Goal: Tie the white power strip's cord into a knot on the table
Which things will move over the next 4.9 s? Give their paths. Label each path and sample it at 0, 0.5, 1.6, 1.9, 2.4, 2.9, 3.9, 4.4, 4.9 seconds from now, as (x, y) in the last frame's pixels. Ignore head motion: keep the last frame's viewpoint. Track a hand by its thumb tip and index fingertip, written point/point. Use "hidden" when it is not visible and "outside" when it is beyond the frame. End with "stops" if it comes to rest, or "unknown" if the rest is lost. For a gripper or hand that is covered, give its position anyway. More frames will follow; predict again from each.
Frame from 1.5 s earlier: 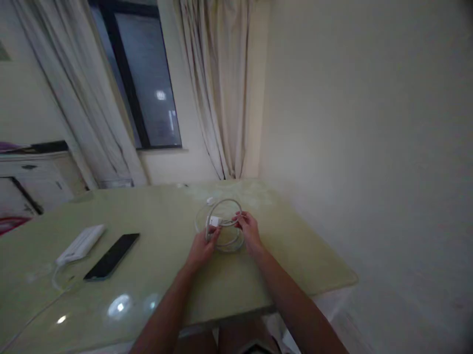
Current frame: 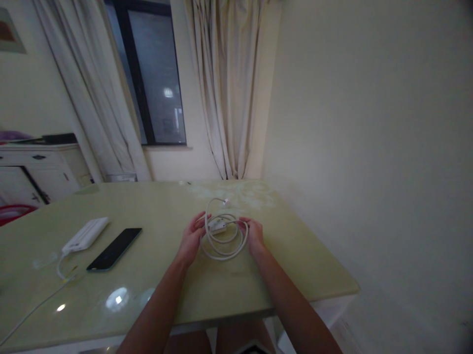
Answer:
white power strip with cord: (218, 226) (216, 227) (234, 216) (235, 217) (238, 213) (238, 213) (235, 214) (251, 215) (251, 212)
left hand: (208, 228)/(205, 213) (206, 222)/(202, 213) (204, 230)/(197, 211) (206, 227)/(204, 216) (206, 231)/(211, 221) (201, 226)/(200, 221) (210, 223)/(214, 223) (197, 219)/(194, 220) (194, 221)/(188, 219)
right hand: (244, 222)/(242, 219) (236, 221)/(239, 215) (257, 216)/(258, 214) (250, 216)/(251, 215) (245, 215)/(251, 208) (257, 217)/(254, 215) (251, 213)/(253, 209) (261, 215)/(256, 209) (250, 230)/(244, 226)

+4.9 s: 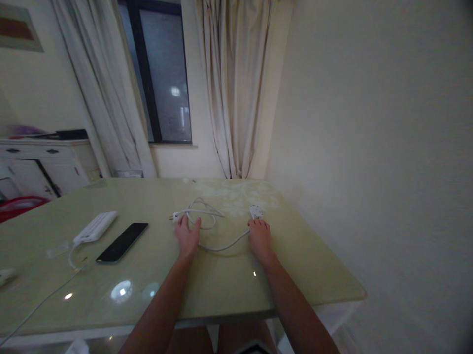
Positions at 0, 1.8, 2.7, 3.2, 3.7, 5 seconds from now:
white power strip with cord: (255, 212) (254, 217) (255, 223) (257, 226) (256, 226) (231, 237)
right hand: (254, 230)/(248, 226) (242, 236)/(237, 228) (214, 244)/(220, 246) (214, 237)/(216, 239) (216, 240)/(220, 241) (222, 239)/(229, 233)

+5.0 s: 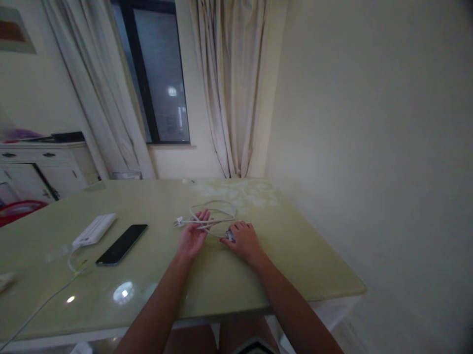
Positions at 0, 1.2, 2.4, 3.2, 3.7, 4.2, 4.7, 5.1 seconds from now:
white power strip with cord: (231, 235) (217, 228) (261, 211) (422, 87) (360, 48) (293, 162) (233, 215) (229, 220)
left hand: (201, 225)/(201, 211) (212, 229)/(208, 213) (205, 221)/(204, 221) unknown
right hand: (221, 238)/(228, 232) (234, 224)/(231, 229) (264, 208)/(257, 210) (451, 78)/(410, 91) (367, 47)/(340, 72) unknown

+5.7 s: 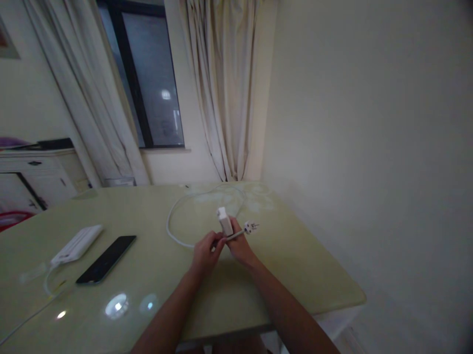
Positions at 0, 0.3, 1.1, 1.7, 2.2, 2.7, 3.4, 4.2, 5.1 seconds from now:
white power strip with cord: (225, 222) (220, 228) (214, 219) (197, 214) (205, 218) (227, 236) (175, 211) (187, 226) (185, 227)
left hand: (224, 240)/(222, 244) (224, 239)/(222, 237) (219, 234)/(223, 243) (222, 233)/(220, 235) (232, 244)/(227, 224) (233, 247)/(237, 230) (198, 225)/(202, 227) (195, 225)/(200, 225) (209, 224)/(216, 227)
right hand: (219, 234)/(221, 220) (220, 245)/(217, 218) (241, 218)/(223, 220) (229, 226)/(216, 244) (232, 221)/(224, 244) (224, 230)/(223, 243) (216, 243)/(212, 244) (217, 234)/(218, 237) (221, 238)/(224, 239)

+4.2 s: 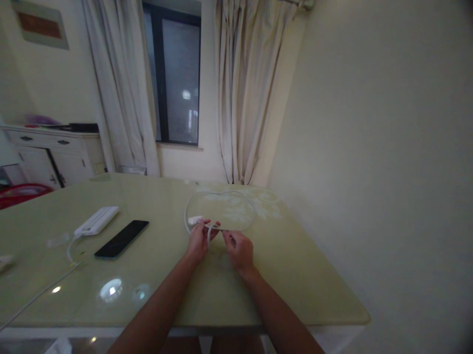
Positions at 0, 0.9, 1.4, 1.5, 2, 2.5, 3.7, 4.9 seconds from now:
white power strip with cord: (196, 220) (195, 221) (147, 234) (127, 242) (184, 203) (218, 220) (203, 201) (47, 179)
left hand: (204, 221)/(208, 222) (218, 222)/(223, 226) (188, 215)/(189, 216) (175, 215)/(175, 217) (205, 219)/(204, 219) (226, 235)/(227, 224) (206, 219)/(206, 218) unknown
right hand: (225, 233)/(224, 236) (227, 237)/(229, 239) (228, 241)/(223, 235) (236, 238)/(233, 235) (241, 241)/(241, 238) (234, 241)/(228, 223) (252, 230)/(250, 232) (321, 239)/(317, 235)

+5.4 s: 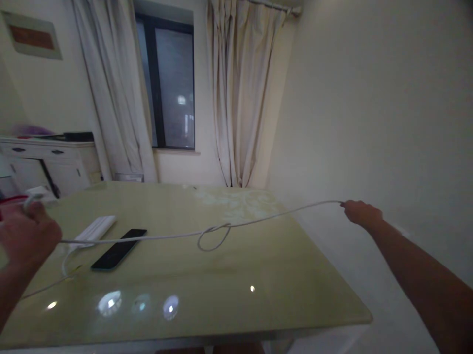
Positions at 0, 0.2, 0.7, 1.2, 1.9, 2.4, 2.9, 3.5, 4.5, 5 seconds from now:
white power strip with cord: (38, 196) (88, 193) (180, 187) (190, 200) (218, 200) (263, 240) (254, 238) (224, 225) (225, 228) (228, 251)

